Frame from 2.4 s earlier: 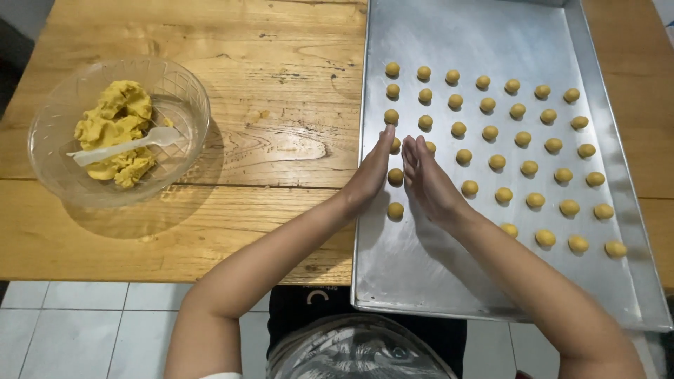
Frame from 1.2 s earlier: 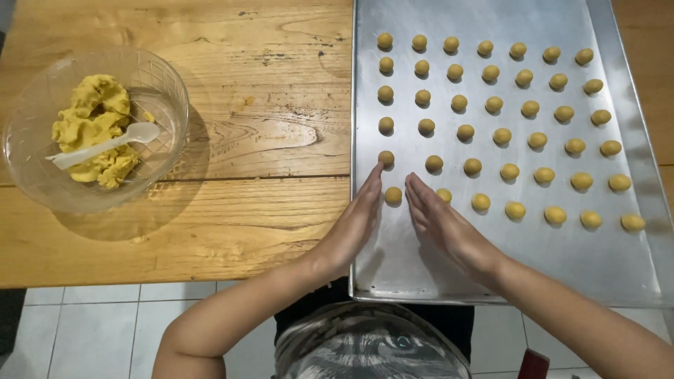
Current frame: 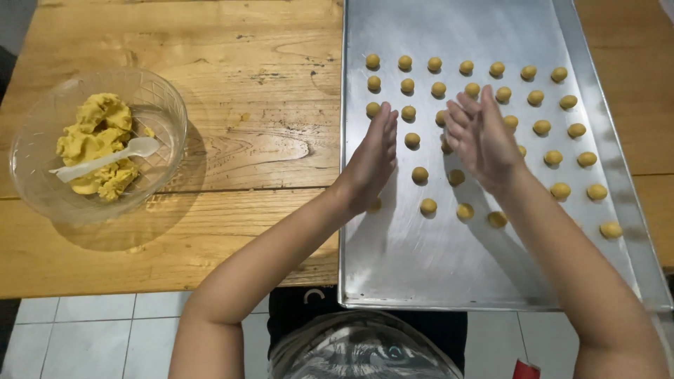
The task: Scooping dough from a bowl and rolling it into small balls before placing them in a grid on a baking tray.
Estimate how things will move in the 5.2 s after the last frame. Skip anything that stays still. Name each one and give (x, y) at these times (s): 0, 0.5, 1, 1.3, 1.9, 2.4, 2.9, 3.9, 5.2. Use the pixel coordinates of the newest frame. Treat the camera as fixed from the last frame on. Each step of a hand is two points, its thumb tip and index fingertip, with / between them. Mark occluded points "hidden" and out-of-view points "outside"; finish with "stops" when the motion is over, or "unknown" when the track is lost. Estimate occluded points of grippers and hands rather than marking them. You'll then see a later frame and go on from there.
left hand: (385, 101)/(397, 111) (407, 96)/(406, 109) (399, 83)/(401, 98) (406, 80)/(404, 98) (406, 41)/(403, 64) (411, 47)/(411, 63) (403, 74)/(405, 86) (387, 110)/(391, 126) (364, 102)/(384, 112)
right hand: (492, 90)/(458, 100) (444, 105)/(428, 113) (453, 97)/(435, 104) (445, 91)/(430, 101) (445, 61)/(433, 74) (433, 63)/(424, 75) (444, 86)/(430, 96) (432, 181)/(429, 163) (407, 182)/(414, 160)

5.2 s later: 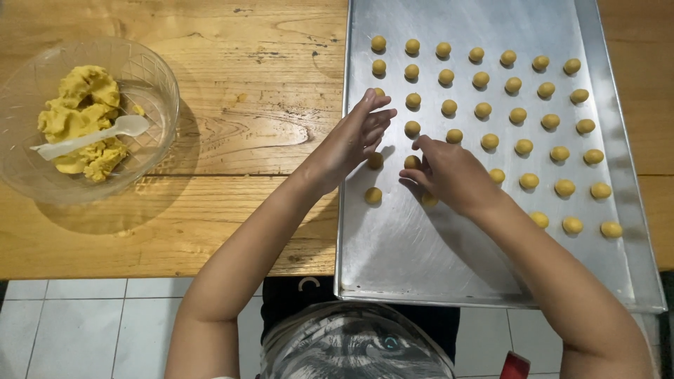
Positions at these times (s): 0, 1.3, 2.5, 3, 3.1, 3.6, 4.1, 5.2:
metal baking tray: (484, 134) (484, 134) (463, 131) (446, 137) stops
yellow dough ball: (413, 163) (372, 172) stops
yellow dough ball: (429, 200) (410, 198) (371, 208) stops
left hand: (369, 87)/(389, 98) (370, 90)/(393, 102) (322, 139)/(312, 153) (371, 96)/(374, 78) (403, 84)/(404, 79) (428, 73)/(417, 92) (377, 36)/(383, 46) (432, 33)/(414, 52)
right hand: (409, 173)/(417, 151) (413, 212)/(411, 193) (608, 188)/(609, 197) (505, 113)/(494, 89) (463, 97)/(452, 90) (443, 87)/(428, 101) (448, 89)/(430, 95) (453, 54)/(434, 72)

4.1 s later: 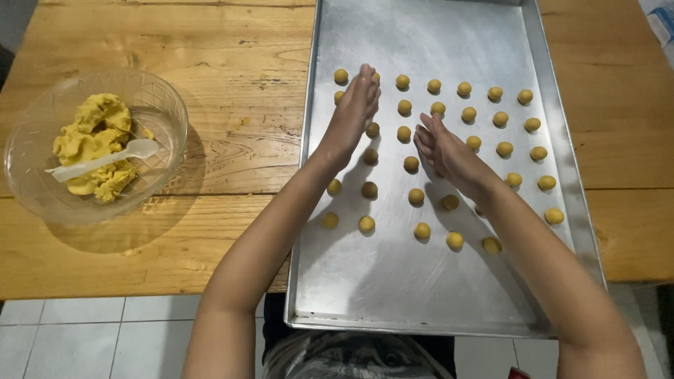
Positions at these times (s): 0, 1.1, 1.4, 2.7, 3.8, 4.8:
yellow dough ball: (416, 196) (416, 196) (416, 196) (416, 196) (408, 196) (403, 197)
left hand: (370, 67)/(376, 74) (420, 63)/(405, 79) (426, 65)/(410, 82) (428, 123)/(412, 137) (436, 153)/(418, 164) (430, 144)/(409, 153)
right hand: (437, 112)/(422, 117) (441, 81)/(425, 96) (428, 76)/(416, 90) (427, 139)/(407, 139) (431, 161)/(415, 158) (433, 246)/(425, 228)

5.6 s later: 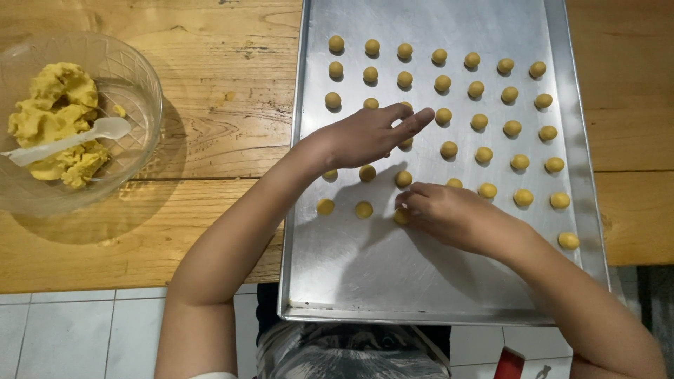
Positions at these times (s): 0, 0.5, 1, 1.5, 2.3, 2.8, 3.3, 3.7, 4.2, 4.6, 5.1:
left hand: (436, 107)/(411, 116) (434, 137)/(402, 150) (434, 135)/(400, 142) (431, 94)/(417, 97) outside/(448, 40) (488, 7)/(446, 50) (498, 22)/(457, 65) (474, 23)/(442, 65) (479, 30)/(442, 63) (482, 65)/(440, 92) (474, 71)/(437, 97)
right hand: (415, 224)/(403, 206) (418, 195)/(419, 183) (406, 220)/(403, 201) (447, 159)/(436, 135) (470, 35)/(456, 52) (471, 43)/(467, 77) (463, 56)/(447, 78) (486, 60)/(470, 61) (486, 91)/(469, 90) (476, 96)/(457, 96) (473, 102)/(453, 101)

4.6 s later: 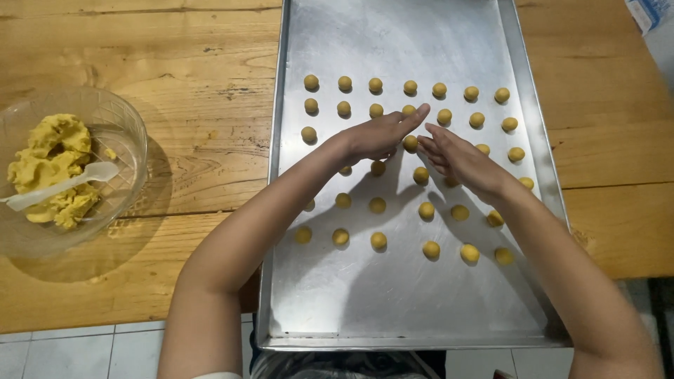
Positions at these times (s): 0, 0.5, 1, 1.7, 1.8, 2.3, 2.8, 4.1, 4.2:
yellow dough ball: (421, 175) (421, 175) (421, 175) (414, 174) (412, 174) (408, 173) stops
left hand: (432, 100)/(407, 121) (427, 106)/(406, 126) (436, 133)/(411, 143) (437, 141)/(411, 149) (436, 140)/(410, 150) (433, 138)/(413, 123) (446, 182)/(434, 195) (373, 120)/(391, 117) (374, 120)/(393, 117)
right hand: (435, 126)/(423, 125) (433, 132)/(420, 129) (464, 143)/(448, 136) (430, 162)/(413, 152) (430, 162)/(412, 153) (463, 166)/(445, 148) (458, 207)/(438, 185) (407, 180)/(410, 163) (408, 180)/(410, 163)

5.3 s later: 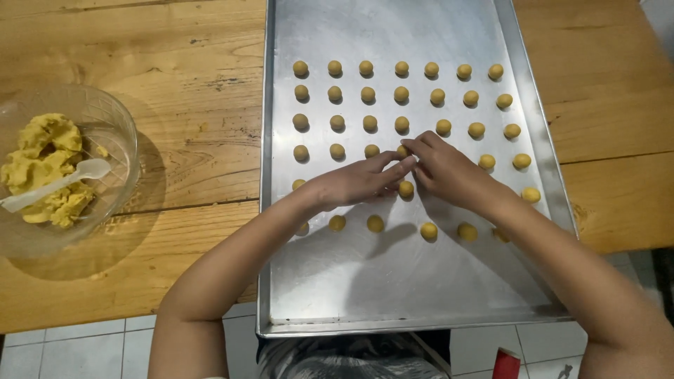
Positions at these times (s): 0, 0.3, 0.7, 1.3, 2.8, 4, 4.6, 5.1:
yellow dough ball: (429, 231) (429, 231) (429, 231) (406, 224) (353, 229) stops
left hand: (418, 156)/(407, 160) (412, 151)/(398, 150) (430, 201)/(419, 177) (412, 163)/(409, 152) (451, 43)/(431, 69) (402, 51)/(404, 75) (402, 62)/(403, 83) (401, 60)/(404, 82)
right hand: (415, 169)/(404, 145) (423, 166)/(408, 132) (444, 229)/(431, 215) (410, 236)/(409, 222) (455, 99)/(456, 85) (420, 81)/(425, 79) (412, 81)/(411, 82) (415, 84)/(409, 90)

